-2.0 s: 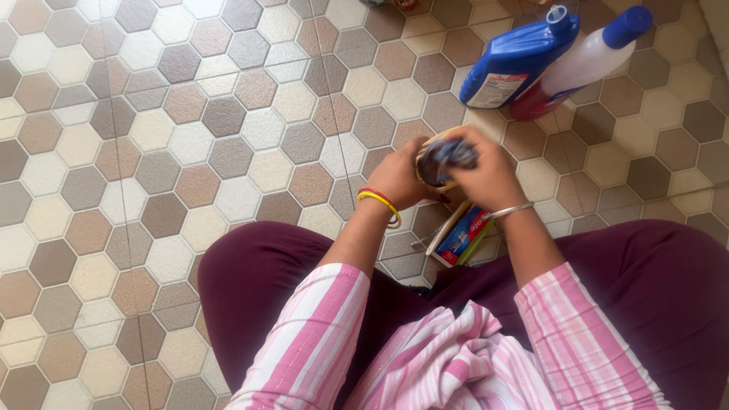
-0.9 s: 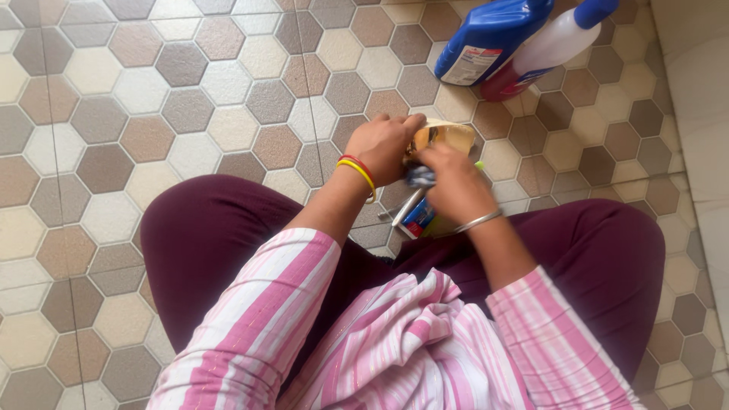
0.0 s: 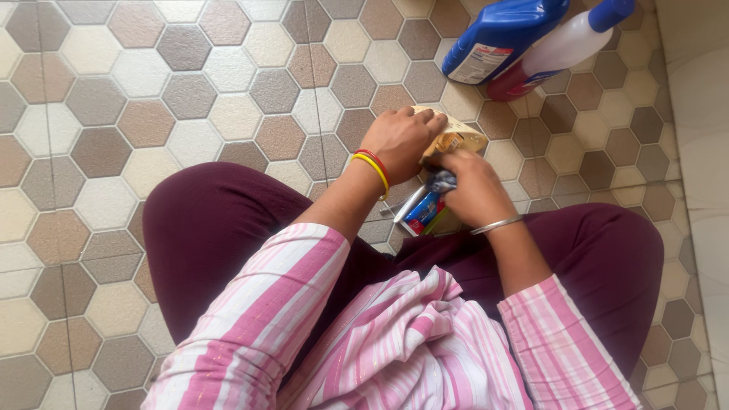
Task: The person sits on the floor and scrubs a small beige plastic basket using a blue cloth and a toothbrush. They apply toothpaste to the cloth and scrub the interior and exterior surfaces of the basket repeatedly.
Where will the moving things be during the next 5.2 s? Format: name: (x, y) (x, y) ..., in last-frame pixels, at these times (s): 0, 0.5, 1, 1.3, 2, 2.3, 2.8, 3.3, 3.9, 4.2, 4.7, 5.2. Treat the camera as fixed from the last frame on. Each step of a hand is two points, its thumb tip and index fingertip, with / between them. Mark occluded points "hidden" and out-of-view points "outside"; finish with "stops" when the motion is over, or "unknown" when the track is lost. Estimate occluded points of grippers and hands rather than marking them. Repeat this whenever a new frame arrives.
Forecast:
small beige perforated plastic basket: (452, 138) (450, 140) (445, 140) (436, 124) (434, 110) (434, 118) (420, 106) (421, 105) (424, 106) (422, 110) (424, 111) (417, 113)
blue checkered cloth: (442, 181) (449, 190) (438, 191) (498, 150) (464, 143) (476, 138) (438, 152) (466, 143) (469, 129) (444, 145) (477, 119) (499, 127)
left hand: (420, 156)/(437, 122) (422, 151)/(439, 120) (418, 151)/(441, 119) (428, 157)/(414, 108) (436, 104)/(422, 91) (437, 107)/(423, 96) (406, 74)/(404, 80) (398, 73)/(409, 74) (404, 80)/(410, 74) (402, 81)/(411, 77) (405, 84)/(417, 78) (410, 81)/(399, 80)
right hand: (450, 186)/(429, 163) (460, 195)/(440, 167) (446, 201)/(438, 168) (495, 169)/(506, 131) (459, 169)/(465, 118) (475, 163)/(480, 109) (435, 178)/(427, 136) (459, 166)/(454, 117) (465, 151)/(462, 96) (443, 170)/(443, 113) (483, 125)/(501, 91) (516, 125)/(511, 108)

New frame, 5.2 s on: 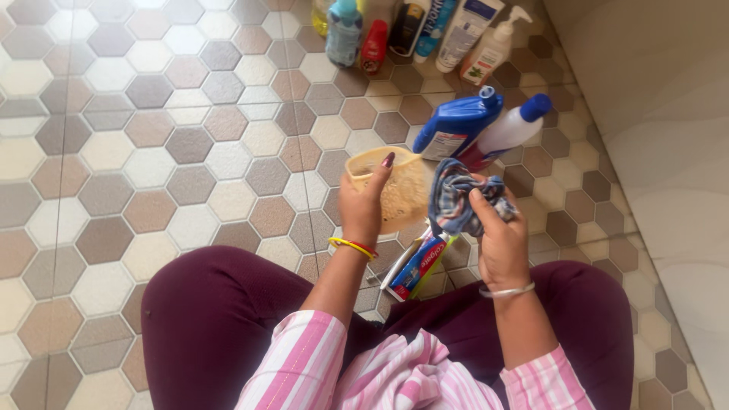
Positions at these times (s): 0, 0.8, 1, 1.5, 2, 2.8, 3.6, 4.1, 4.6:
small beige perforated plastic basket: (393, 188) (377, 191) (374, 196) (374, 196) (374, 196) (374, 196) (404, 208) (407, 199) (403, 183)
blue checkered cloth: (462, 197) (464, 246) (451, 247) (434, 234) (460, 236) (451, 231) (460, 227) (446, 205) (429, 187)
left hand: (384, 163)/(375, 160) (417, 212)/(394, 167) (446, 250)/(421, 203) (427, 222)/(435, 217) (415, 224)/(408, 196) (452, 252)/(436, 216) (418, 205)/(363, 183) (419, 186)/(378, 164) (408, 163)/(384, 151)
right hand: (476, 195)/(470, 181) (497, 204)/(469, 197) (518, 208)/(483, 199) (443, 257)/(448, 216) (462, 239)/(470, 220) (471, 217)/(454, 213) (462, 224)/(476, 212) (435, 214)/(449, 186) (429, 212)/(422, 179)

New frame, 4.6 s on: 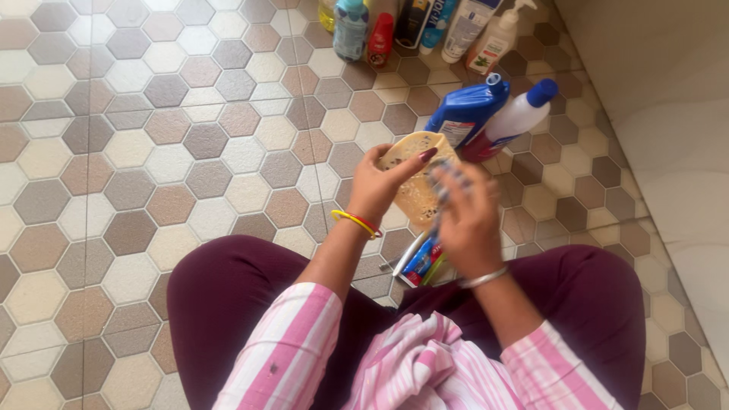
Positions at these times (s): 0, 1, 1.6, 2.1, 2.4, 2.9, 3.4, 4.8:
small beige perforated plastic basket: (418, 177) (407, 162) (415, 163) (416, 161) (415, 167) (412, 165) (415, 169) (415, 177)
blue checkered cloth: (444, 180) (439, 166) (454, 169) (412, 185) (454, 156) (419, 170) (443, 175) (426, 204)
left hand: (423, 158)/(398, 147) (401, 146)/(393, 138) (399, 139)/(398, 131) (401, 142)/(396, 133) (395, 139)/(401, 131) (402, 144)/(401, 137) (394, 140)/(402, 136) (396, 147)/(400, 144)
right hand: (444, 204)/(437, 172) (434, 180)/(432, 149) (456, 189)/(448, 158) (421, 211)/(405, 179) (459, 170)/(453, 140) (430, 195)/(412, 157) (455, 191)/(436, 159) (441, 231)/(417, 206)

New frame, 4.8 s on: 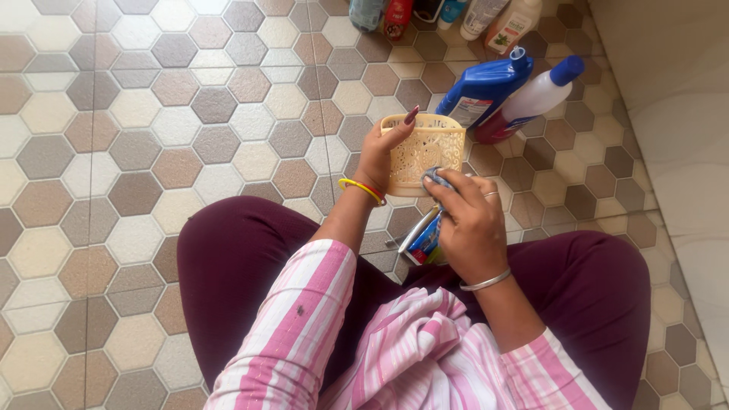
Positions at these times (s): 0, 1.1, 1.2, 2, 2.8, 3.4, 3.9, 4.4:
small beige perforated plastic basket: (424, 154) (424, 154) (426, 152) (423, 162) (423, 160) (421, 162) (427, 172) (430, 165)
blue checkered cloth: (435, 180) (426, 170) (419, 173) (459, 153) (459, 160) (465, 154) (469, 197) (422, 193)
left hand: (407, 121)/(410, 120) (407, 123)/(413, 121) (408, 123)/(412, 122) (412, 127)/(416, 126) (406, 129)/(411, 125) (403, 130)/(412, 126) (410, 137)/(417, 133) (431, 151)/(416, 141)
right hand: (448, 208)/(426, 181) (438, 199)/(419, 172) (431, 201)/(412, 176) (465, 172)/(456, 141) (472, 179)/(458, 152) (476, 162)/(463, 135) (479, 197)/(466, 172) (426, 218)/(417, 188)

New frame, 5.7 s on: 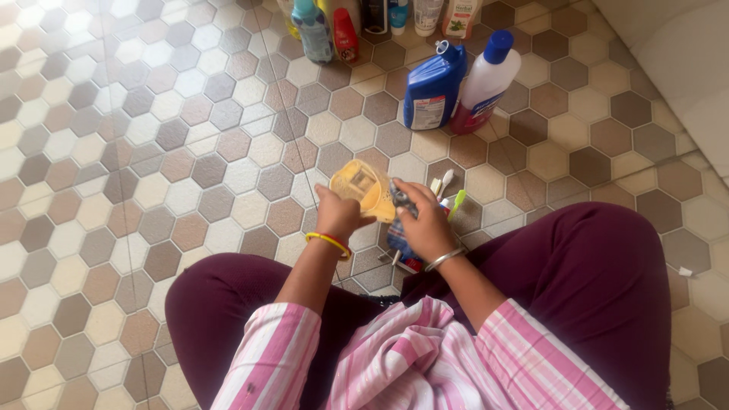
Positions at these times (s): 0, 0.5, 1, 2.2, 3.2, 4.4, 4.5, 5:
small beige perforated plastic basket: (364, 189) (370, 195) (381, 193) (395, 192) stops
blue checkered cloth: (401, 203) (407, 199) (411, 198) (413, 180) (408, 184) (414, 182) (417, 182) (422, 182)
left hand: (357, 203)/(319, 184) (392, 220)/(328, 170) (388, 218)/(374, 164) (392, 224)/(372, 169) stops
right hand: (403, 210)/(397, 180) (406, 206)/(403, 181) (409, 202)/(406, 179) (423, 192)/(410, 167) (419, 196)/(406, 168) (423, 197)/(411, 169) (426, 195)/(415, 167) (430, 192)/(420, 166)

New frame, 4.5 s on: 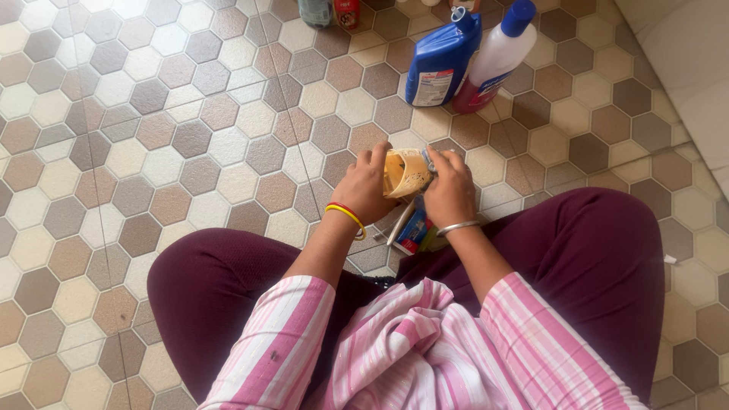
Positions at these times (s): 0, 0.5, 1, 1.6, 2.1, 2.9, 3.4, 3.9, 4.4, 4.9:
small beige perforated plastic basket: (407, 173) (409, 172) (406, 173) (408, 173) (406, 174) (392, 177) (383, 181) (385, 179) (389, 178) (386, 172)
blue checkered cloth: (429, 162) (434, 163) (430, 163) (431, 162) (429, 165) (411, 183) (393, 195) (399, 202) (414, 195) (416, 180)
left hand: (403, 205)/(386, 143) (402, 204)/(388, 144) (400, 206)/(386, 145) (403, 202)/(387, 145) (407, 204)/(388, 143) (398, 158)/(365, 157) (377, 151)/(355, 166) (381, 145)/(352, 173) (376, 142)/(354, 173) (365, 135)/(348, 167)
right hand: (438, 176)/(428, 146) (442, 174)/(433, 146) (438, 175)/(429, 147) (438, 177)/(430, 148) (435, 180)/(425, 150) (419, 185)/(411, 155) (404, 200)/(388, 168) (413, 199)/(397, 170) (424, 193)/(408, 164) (425, 183)/(407, 157)

